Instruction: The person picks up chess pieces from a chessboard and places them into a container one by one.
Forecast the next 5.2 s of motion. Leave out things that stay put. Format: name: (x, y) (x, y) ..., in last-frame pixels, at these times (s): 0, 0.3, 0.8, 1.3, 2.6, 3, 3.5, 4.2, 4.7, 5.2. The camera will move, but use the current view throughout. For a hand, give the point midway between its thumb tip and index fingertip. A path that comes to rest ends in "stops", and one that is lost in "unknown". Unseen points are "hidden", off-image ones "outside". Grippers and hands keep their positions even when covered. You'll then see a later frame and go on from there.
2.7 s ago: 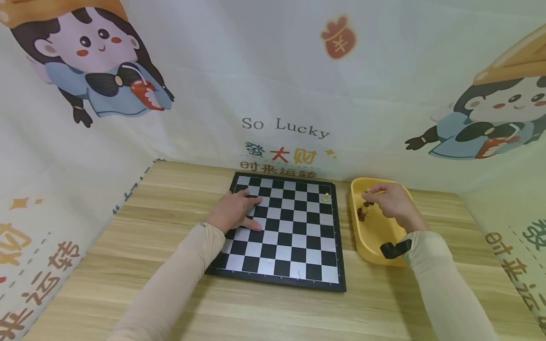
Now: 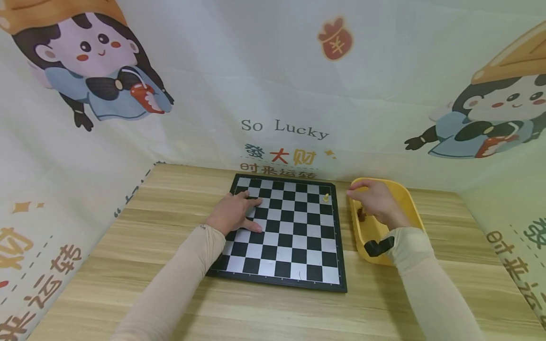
cream chess piece: (326, 198) (326, 198) (326, 198) (327, 197) (326, 194) (325, 194) (329, 192) (337, 184) (344, 185) (365, 189)
right hand: (336, 190) (328, 189) (319, 192) (318, 196) (314, 196) (315, 194) (318, 195) (324, 188) (330, 189) (350, 192)

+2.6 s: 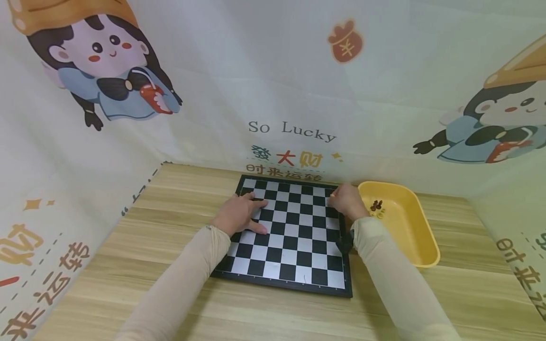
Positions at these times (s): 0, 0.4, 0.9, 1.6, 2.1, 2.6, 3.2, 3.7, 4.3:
cream chess piece: (332, 197) (331, 197) (335, 195) (344, 186) (351, 188) (372, 192) (377, 201) (375, 206) (375, 207)
right hand: (320, 199) (321, 197) (323, 197) (330, 191) (337, 191) (357, 195) (363, 201) (360, 204) (360, 206)

